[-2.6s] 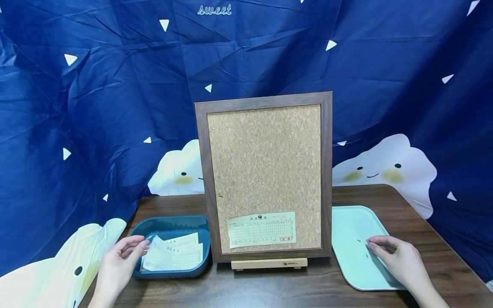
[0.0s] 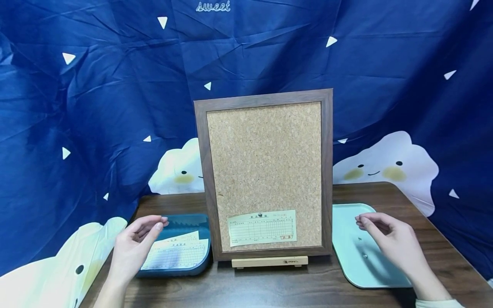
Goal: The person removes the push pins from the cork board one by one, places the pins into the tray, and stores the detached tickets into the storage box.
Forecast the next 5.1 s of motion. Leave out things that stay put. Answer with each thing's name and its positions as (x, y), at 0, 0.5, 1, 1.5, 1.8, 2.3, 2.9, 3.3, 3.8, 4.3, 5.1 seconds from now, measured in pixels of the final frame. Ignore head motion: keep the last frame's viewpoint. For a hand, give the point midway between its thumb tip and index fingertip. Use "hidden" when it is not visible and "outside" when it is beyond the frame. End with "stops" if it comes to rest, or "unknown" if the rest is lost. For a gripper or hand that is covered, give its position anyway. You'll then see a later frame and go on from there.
left hand: (169, 219) (181, 218) (191, 218) (199, 218) (203, 219) (212, 217) (218, 217) (222, 218) (227, 218) (232, 219) (237, 220)
right hand: (365, 218) (361, 217) (353, 214) (349, 213) (345, 212) (333, 212) (318, 212) (309, 213) (296, 215) (283, 216) (275, 220)

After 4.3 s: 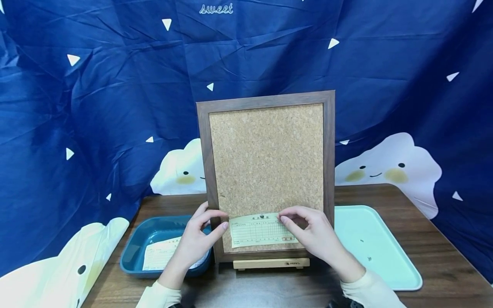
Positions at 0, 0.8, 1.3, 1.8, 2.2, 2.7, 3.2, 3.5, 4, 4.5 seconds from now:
right hand: (285, 217) (276, 221) (271, 221) (268, 218) (268, 218) (269, 219) (270, 220) (270, 221) (271, 222) (274, 223)

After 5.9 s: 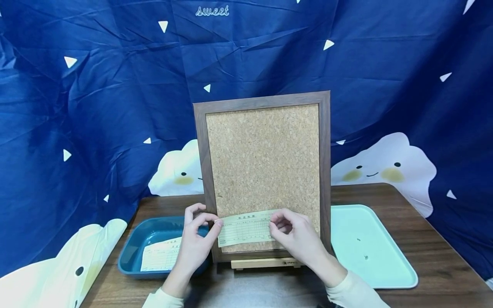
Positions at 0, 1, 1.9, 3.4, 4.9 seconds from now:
pale green paper ticket: (251, 228) (243, 228) (238, 231) (220, 228) (200, 236)
small dark push pin: (270, 222) (279, 223) (283, 222) (303, 221) (325, 223)
left hand: (227, 222) (219, 224) (214, 224) (192, 221) (173, 228)
right hand: (278, 224) (287, 222) (290, 222) (311, 220) (334, 224)

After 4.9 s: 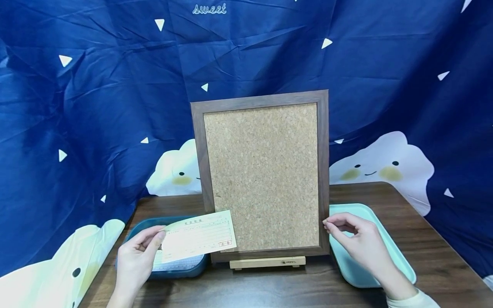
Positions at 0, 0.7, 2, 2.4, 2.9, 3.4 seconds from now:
pale green paper ticket: (198, 236) (183, 238) (167, 241) (166, 243) (168, 248) (169, 249)
small dark push pin: (324, 222) (339, 223) (356, 226) (357, 230) (360, 234) (362, 236)
left hand: (171, 228) (155, 229) (140, 234) (139, 235) (145, 238) (147, 239)
right hand: (333, 224) (348, 225) (365, 227) (365, 231) (367, 234) (370, 237)

